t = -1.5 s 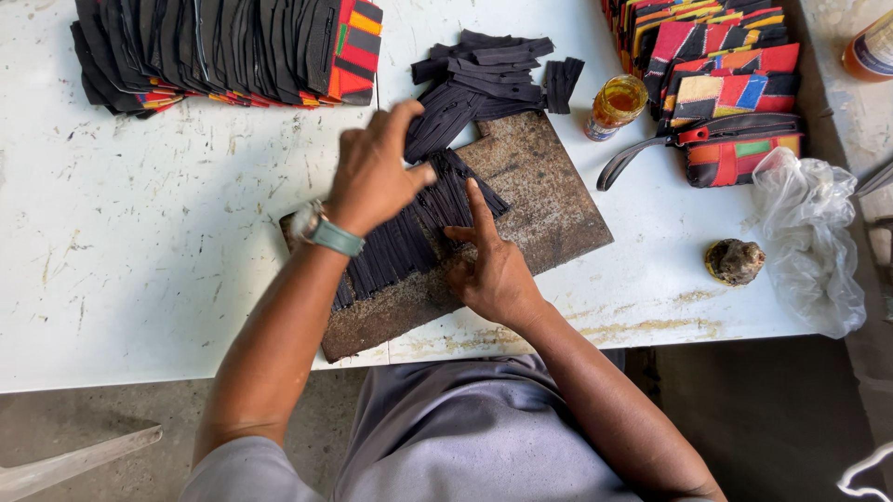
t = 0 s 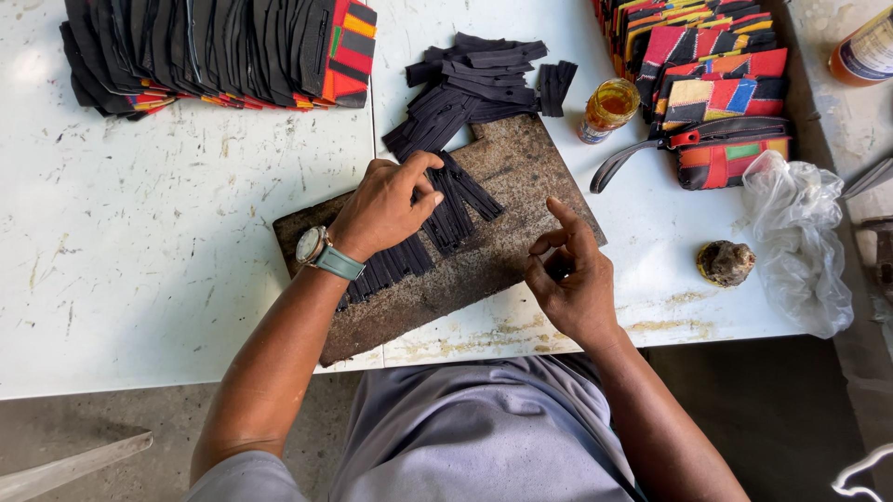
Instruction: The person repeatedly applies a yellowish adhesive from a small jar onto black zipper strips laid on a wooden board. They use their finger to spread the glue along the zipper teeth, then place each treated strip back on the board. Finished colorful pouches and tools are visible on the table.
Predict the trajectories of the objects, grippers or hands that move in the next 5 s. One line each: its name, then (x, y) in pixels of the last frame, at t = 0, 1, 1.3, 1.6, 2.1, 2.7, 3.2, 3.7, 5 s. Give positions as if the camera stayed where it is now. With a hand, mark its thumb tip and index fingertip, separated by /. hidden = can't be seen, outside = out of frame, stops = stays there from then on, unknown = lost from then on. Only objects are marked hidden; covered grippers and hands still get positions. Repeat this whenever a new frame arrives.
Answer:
black zipper strip: hidden (548, 91) (543, 94) (537, 83) (599, 238) (602, 250) (601, 245) (595, 243) (585, 258)
left hand: (436, 196)/(438, 168) (532, 106)/(527, 101) (525, 105)/(528, 99) (534, 80)/(536, 85) (579, 240)/(576, 219) (601, 247)/(602, 241) (593, 253)/(591, 243) (591, 250)/(589, 243) (563, 259)/(581, 251)
right hand: (536, 264)/(556, 202) (644, 110)/(613, 104) (676, 131)/(635, 106) (665, 146)/(659, 94) (618, 244)/(634, 157) (696, 267)/(695, 220) (663, 271)/(645, 229) (672, 279)/(642, 245) (669, 131)/(639, 105)

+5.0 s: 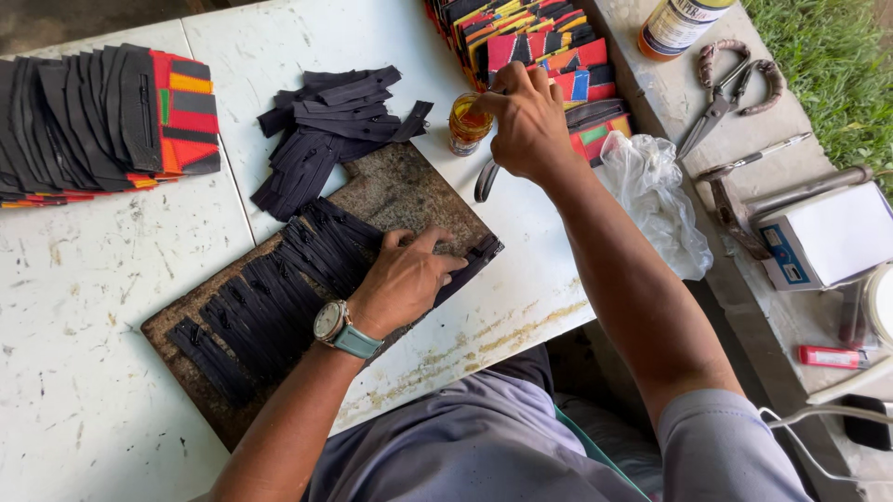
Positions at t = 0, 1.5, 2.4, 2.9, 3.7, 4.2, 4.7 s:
black zipper strip: (466, 271) (463, 269) (461, 272) (475, 266) (491, 230) (473, 221) (472, 253)
left hand: (446, 278)/(461, 265) (442, 284)/(459, 269) (443, 281)/(452, 268) (471, 258)/(465, 258) (478, 217)/(470, 215) (445, 202)/(436, 188) (441, 253)/(430, 232)
right hand: (508, 132)/(475, 113) (495, 368)/(459, 276) (474, 357)/(436, 302) (520, 215)/(528, 194) (507, 124)/(499, 103) (539, 284)/(533, 229) (532, 278)/(519, 212)

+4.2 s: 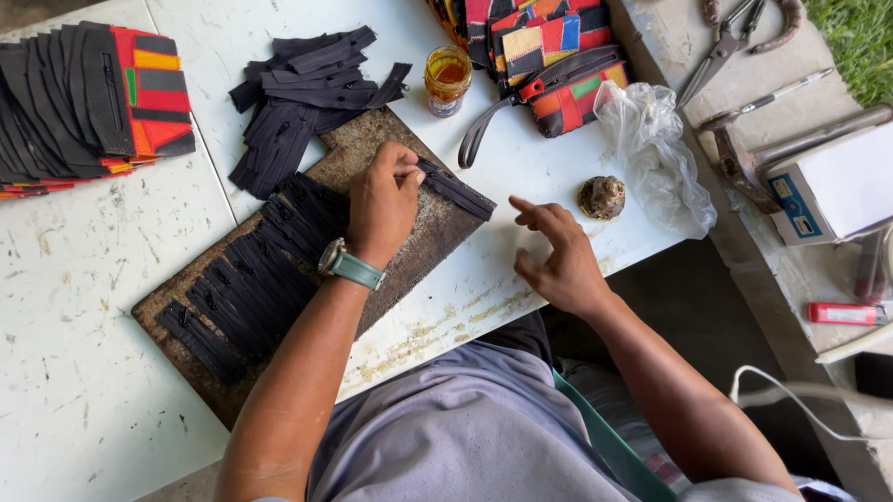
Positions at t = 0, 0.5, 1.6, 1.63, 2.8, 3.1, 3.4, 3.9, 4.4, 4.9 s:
black zipper strip: (452, 188) (449, 222) (450, 238) (450, 238) (444, 232) stops
left hand: (422, 169)/(411, 155) (418, 224)/(405, 202) (421, 253)/(402, 241) (421, 253)/(402, 241) (418, 248)/(399, 232) (420, 251)/(402, 236) (420, 252)/(401, 240) (420, 253)/(403, 241) (424, 253)/(405, 242) (419, 249)/(401, 235)
right hand: (522, 252)/(513, 193) (515, 245)/(496, 176) (517, 252)/(491, 200) (518, 251)/(491, 200) (505, 88)/(455, 69) (525, 263)/(499, 172) (511, 298)/(488, 206) (487, 252)/(466, 203) (477, 80)/(456, 67) (510, 303)/(489, 200)

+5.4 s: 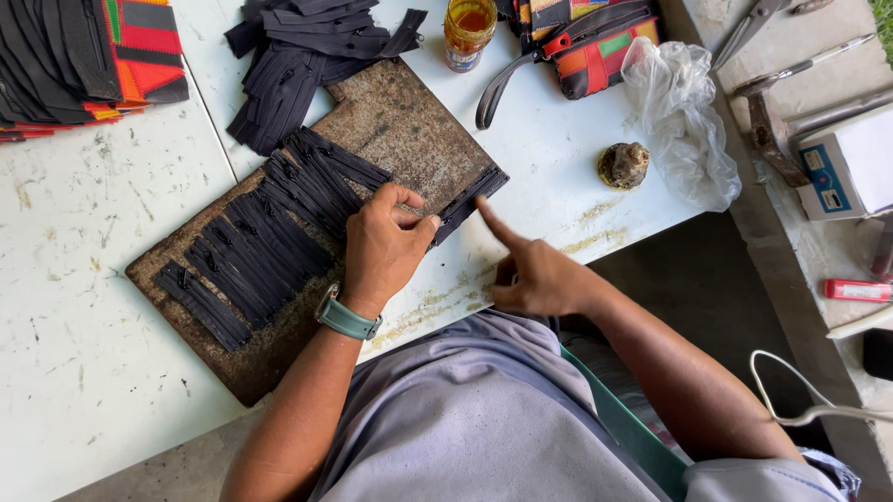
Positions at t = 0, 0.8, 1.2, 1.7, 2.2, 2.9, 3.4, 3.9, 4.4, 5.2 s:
black zipper strip: (467, 202) (463, 208) (447, 198) (256, 182) (266, 256) (292, 246) (283, 267) (261, 286) (255, 226) (269, 206)
left hand: (435, 219)/(416, 208) (432, 222)/(412, 209) (429, 207)/(424, 192) (236, 173)/(196, 147) (247, 249)/(215, 233) (263, 217)/(242, 196) (275, 265)/(251, 256) (241, 282)/(211, 274) (232, 186)/(206, 169) (241, 171)/(218, 147)
right hand: (495, 296)/(485, 195) (477, 314)/(447, 238) (482, 279)/(464, 237) (497, 245)/(498, 209) (491, 246)/(491, 210) (419, 284)/(411, 180) (435, 250)/(438, 157) (437, 250)/(436, 155) (349, 275)/(317, 159) (325, 277)/(294, 163)

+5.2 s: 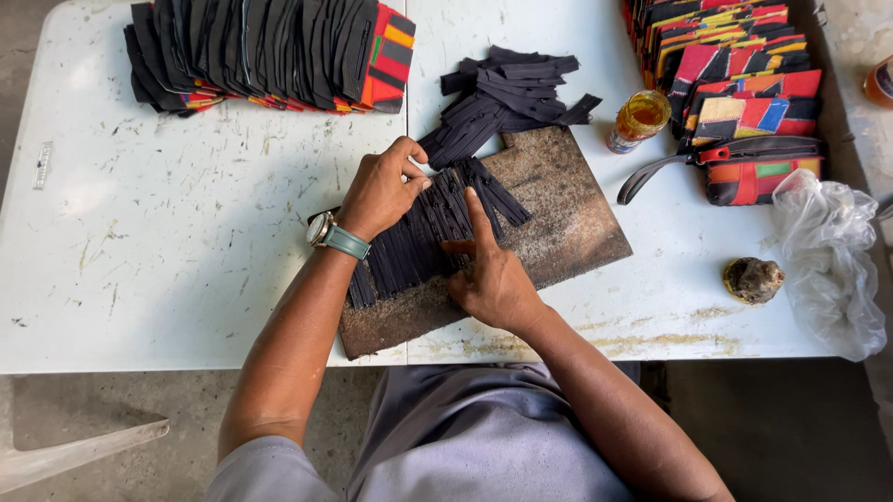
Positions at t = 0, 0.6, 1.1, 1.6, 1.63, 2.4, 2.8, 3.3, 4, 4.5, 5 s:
black zipper strip: (576, 113) (576, 113) (576, 113) (595, 117) (598, 112) (610, 248) (611, 248) (612, 248) (611, 252) (611, 252) (605, 256)
left hand: (428, 180)/(421, 158) (415, 152)/(403, 132) (548, 129)/(543, 123) (578, 119)/(574, 125) (580, 115)/(577, 120) (594, 259)/(595, 250) (597, 260)/(601, 250) (600, 262)/(601, 252) (600, 261)/(599, 252) (574, 249)/(577, 235) (581, 257)/(596, 250)
right hand: (464, 282)/(479, 186) (470, 274)/(490, 191) (702, 154)/(711, 107) (681, 135)/(652, 119) (681, 136)/(651, 121) (723, 257)/(707, 209) (670, 285)/(650, 237) (672, 291)/(649, 248) (690, 243)/(694, 200) (691, 125)/(658, 102) (715, 171)/(681, 133)

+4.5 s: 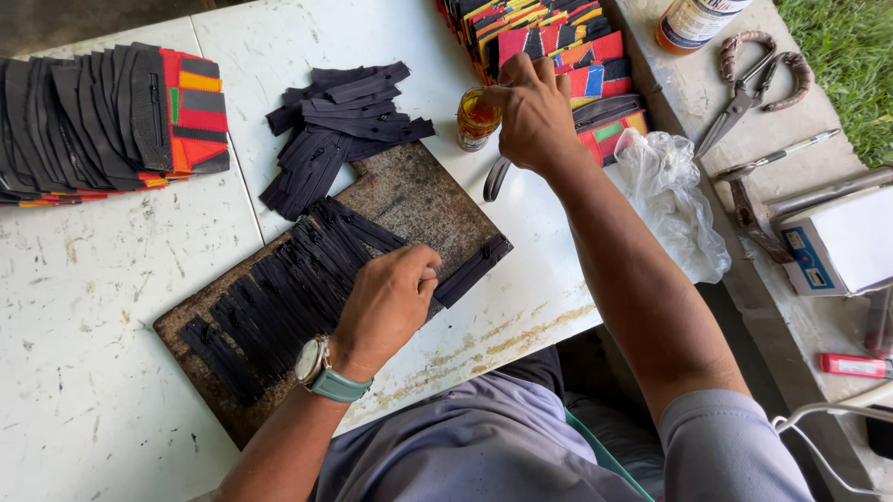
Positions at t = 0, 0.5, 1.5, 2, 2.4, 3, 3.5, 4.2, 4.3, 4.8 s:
black zipper strip: (470, 273) (469, 275) (473, 279) (471, 280) (469, 284) (474, 272) (477, 270) (512, 251) (502, 252) (481, 268)
left hand: (436, 278)/(435, 264) (449, 279)/(462, 268) (450, 289)/(466, 270) (451, 291)/(467, 273) (450, 292)/(466, 274) (481, 251)/(489, 251) (485, 252)/(485, 248) (489, 251)/(478, 241) (482, 243)/(470, 235) (448, 274)/(430, 258)
right hand: (513, 118)/(478, 102) (541, 166)/(499, 137) (509, 365)/(484, 276) (496, 372)/(467, 293) (484, 364)/(450, 305) (510, 147)/(505, 121) (496, 131)/(486, 110) (489, 283)/(552, 164) (483, 271)/(524, 165) (509, 239)/(535, 175)

